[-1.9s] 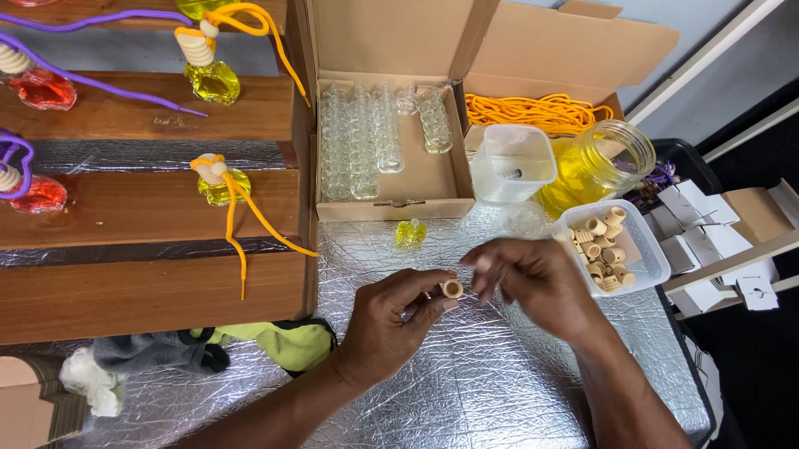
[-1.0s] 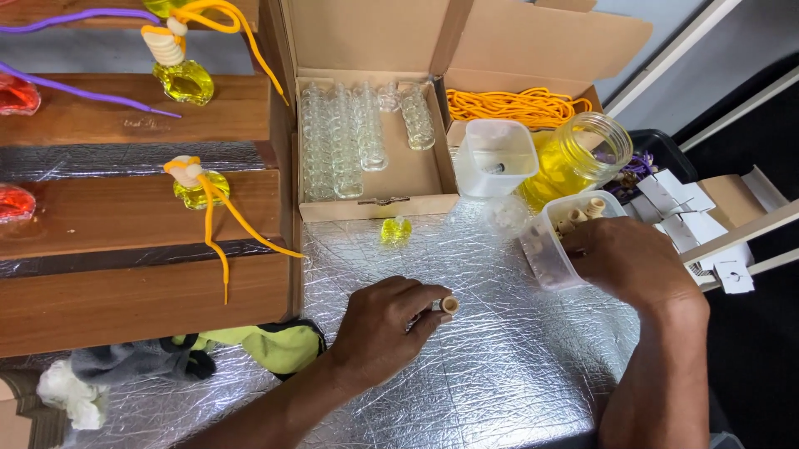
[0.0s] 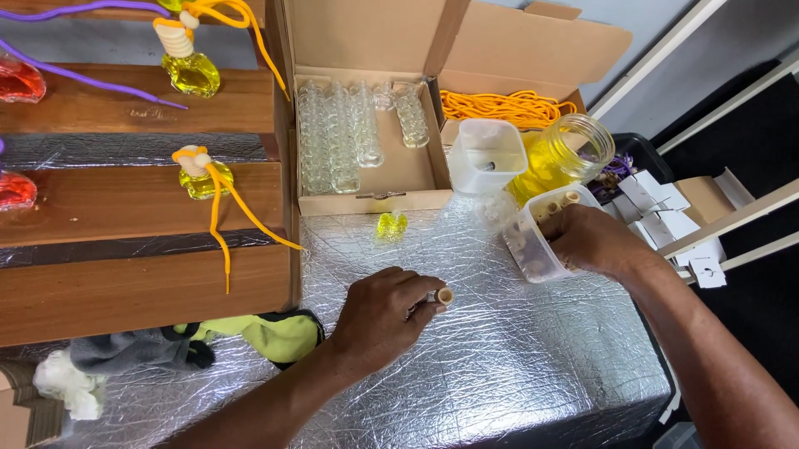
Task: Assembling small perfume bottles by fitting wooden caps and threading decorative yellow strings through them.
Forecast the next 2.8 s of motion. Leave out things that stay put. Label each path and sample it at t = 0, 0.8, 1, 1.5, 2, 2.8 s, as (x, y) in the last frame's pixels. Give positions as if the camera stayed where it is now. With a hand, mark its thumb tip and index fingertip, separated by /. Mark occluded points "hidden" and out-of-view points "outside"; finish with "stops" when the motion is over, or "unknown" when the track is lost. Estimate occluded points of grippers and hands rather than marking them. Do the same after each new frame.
right hand: (545, 246)/(522, 249) (537, 245)/(534, 243) (520, 259)/(523, 257) (535, 249)/(538, 248) (540, 236)/(543, 245) (506, 294)/(501, 305)

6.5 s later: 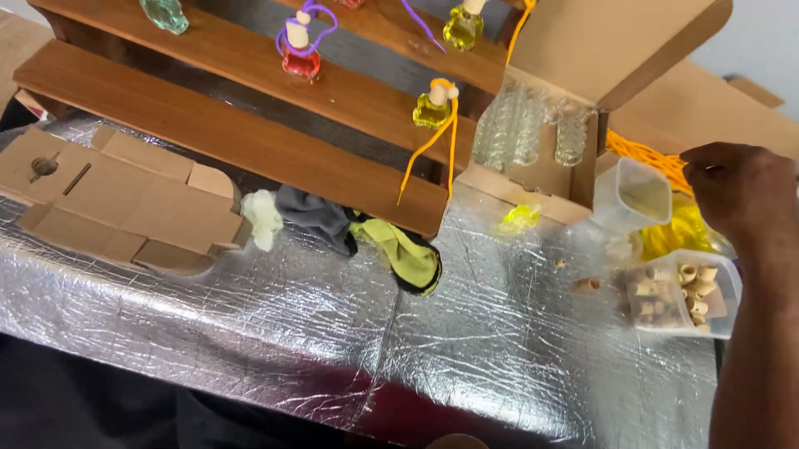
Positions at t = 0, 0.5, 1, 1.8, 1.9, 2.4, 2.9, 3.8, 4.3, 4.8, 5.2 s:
ribbed wooden bottle cap: (586, 286) (586, 286) (586, 286) (586, 286) (586, 286) hidden hidden (523, 254) stops
yellow-orange string: hidden hidden hidden (764, 205) (759, 243) (691, 370) (659, 399) (598, 267) (574, 281) (568, 279) (631, 326)
right hand: (699, 167)/(684, 158) (635, 167)/(627, 158) (657, 142)/(651, 143) outside outside (728, 352)/(693, 304) (756, 395)/(722, 364) (580, 251)/(580, 241) (556, 269)/(558, 256) (550, 267)/(549, 257) (539, 267)/(537, 251)

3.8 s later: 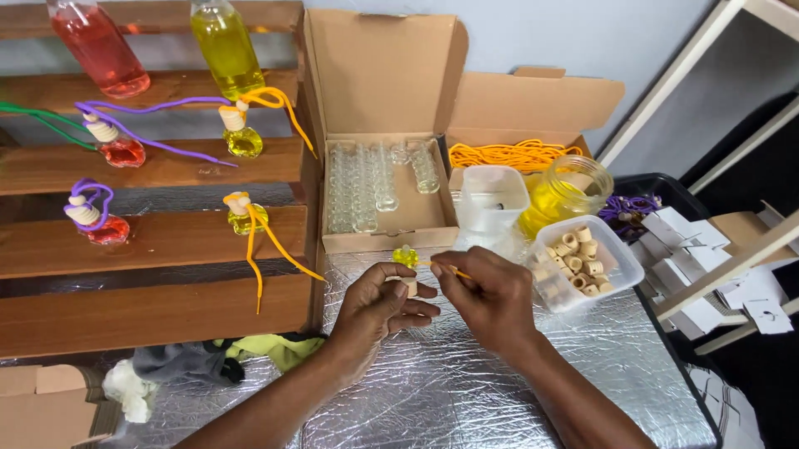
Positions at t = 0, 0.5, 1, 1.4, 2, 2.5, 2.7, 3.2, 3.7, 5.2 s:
ribbed wooden bottle cap: (409, 286) (406, 288) (409, 290) (408, 289) (416, 296) (413, 296) (413, 294) (416, 296) (454, 276) (433, 300)
yellow-orange string: (459, 274) (447, 297) (443, 296) (509, 316) (440, 294) (443, 299) (444, 301) (448, 306) (416, 274) (448, 296)
left hand: (407, 282)/(415, 275) (410, 297)/(410, 279) (417, 304)/(411, 284) (418, 304)/(408, 285) (427, 312)/(415, 291) (426, 312)/(410, 293) (419, 307)/(413, 281) (407, 298)/(406, 299) (365, 269)/(376, 270) (411, 324)/(422, 326)
right hand: (438, 267)/(434, 258) (427, 293)/(424, 280) (424, 292)/(419, 283) (419, 295)/(409, 281) (425, 297)/(417, 297) (423, 302)/(417, 289) (425, 302)/(419, 283) (416, 311)/(415, 288) (453, 283)/(448, 275) (435, 311)/(422, 291)

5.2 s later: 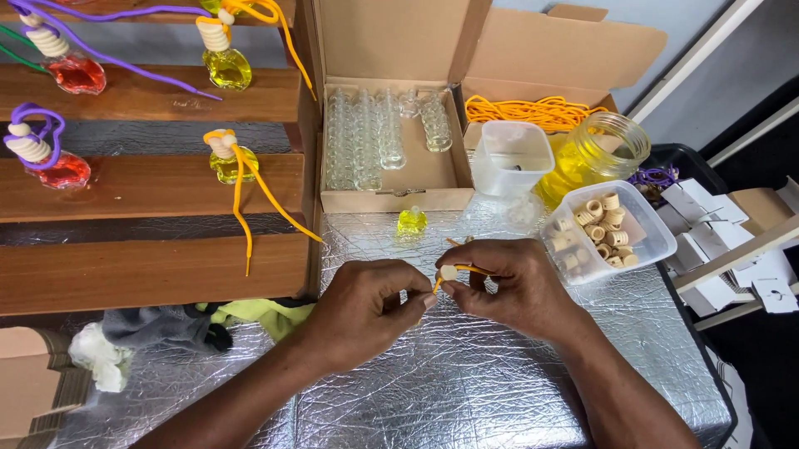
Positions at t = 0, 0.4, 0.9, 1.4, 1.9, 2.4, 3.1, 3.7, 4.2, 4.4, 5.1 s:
ribbed wooden bottle cap: (448, 272) (454, 257) (451, 259) (444, 275) (423, 262) (371, 224) (344, 199) (352, 198) (391, 237) (372, 228) (360, 218)
yellow-orange string: (466, 268) (436, 274) (411, 311) (435, 306) (436, 295) (435, 254) (405, 244) (400, 243) (432, 271) (413, 270) (403, 269)
left hand: (422, 298)/(435, 300) (438, 337)/(437, 348) (436, 307)/(445, 315) (411, 283)/(451, 252) (416, 280)/(431, 267) (376, 228)/(378, 216) (348, 205)/(343, 185) (351, 209)/(349, 189) (398, 253)/(394, 229) (374, 241)/(384, 217) (352, 233)/(369, 205)
right hand: (450, 284)/(436, 261) (454, 264)/(444, 245) (450, 266)/(440, 248) (442, 290)/(456, 262) (446, 279)/(420, 220) (458, 268)/(443, 285) (449, 280)/(430, 293) (444, 276)/(431, 293) (442, 281)/(426, 287) stops

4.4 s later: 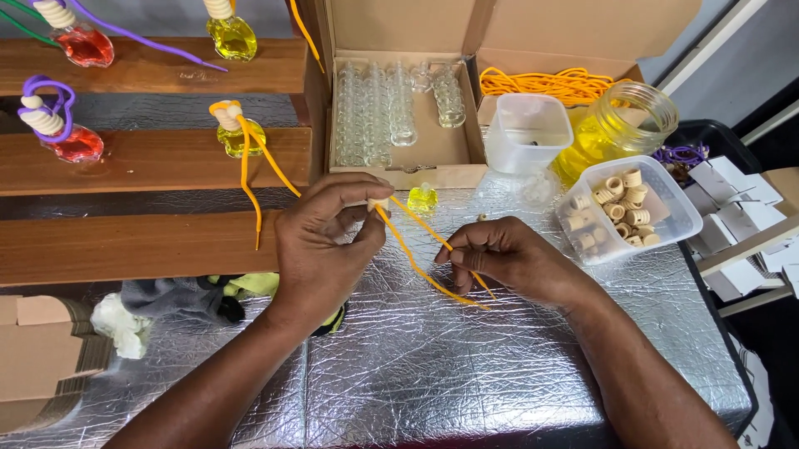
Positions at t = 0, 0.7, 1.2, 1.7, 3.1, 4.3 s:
ribbed wooden bottle cap: (378, 203) (366, 192) (430, 244) (426, 246) hidden hidden
yellow-orange string: (421, 247) (410, 246) (464, 308) (459, 311) (468, 292) (414, 231)
left hand: (381, 217)/(390, 192) (359, 208)/(374, 178) (425, 258)/(440, 223) (429, 258)/(433, 225) (398, 237)/(419, 225) (347, 189)/(374, 171)
right hand: (452, 258)/(440, 266) (455, 260)/(441, 267) (451, 250)/(447, 221) (441, 254)/(425, 232) (437, 265)/(420, 276) (452, 268)/(438, 278)

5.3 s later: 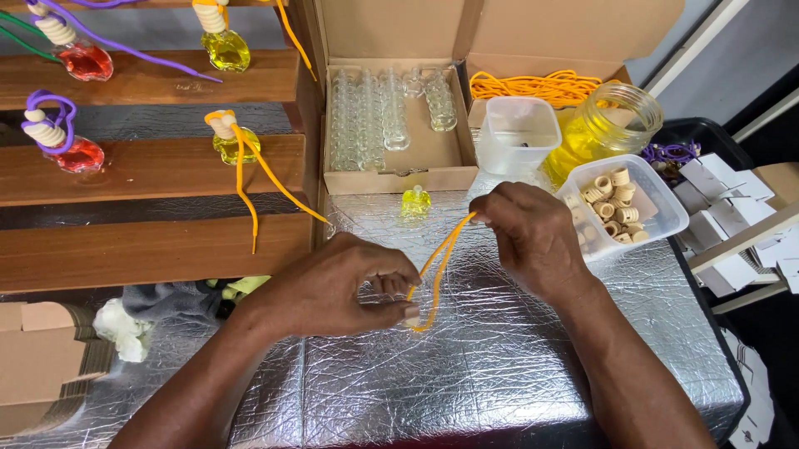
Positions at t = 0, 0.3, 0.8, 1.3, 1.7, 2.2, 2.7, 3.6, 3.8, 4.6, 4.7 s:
ribbed wooden bottle cap: (411, 317) (406, 346) (394, 348) (387, 358) (390, 359) (389, 359) (387, 360) (389, 358) (390, 359) (402, 341) (424, 316)
yellow-orange string: (441, 258) (427, 301) (411, 285) (408, 294) (418, 300) (420, 303) (423, 297) (444, 324) (441, 323) (451, 296) (473, 269)
left hand: (402, 300)/(411, 290) (423, 268)/(429, 242) (411, 253)/(420, 252) (421, 257)/(429, 255) (430, 265)/(435, 267) (430, 268)/(436, 272) (414, 248)/(422, 226) (419, 263)/(430, 260) (410, 251)/(418, 252) (423, 263)/(430, 243) (427, 267)/(436, 242)
right hand: (482, 208)/(473, 220) (457, 240)/(447, 258) (442, 248)/(436, 241) (428, 264)/(429, 240) (432, 247)/(430, 243) (428, 248)/(421, 247) (429, 250)/(422, 254) (433, 274)/(424, 285) (424, 276)/(413, 261) (450, 234)/(446, 238) (475, 211)/(472, 215)

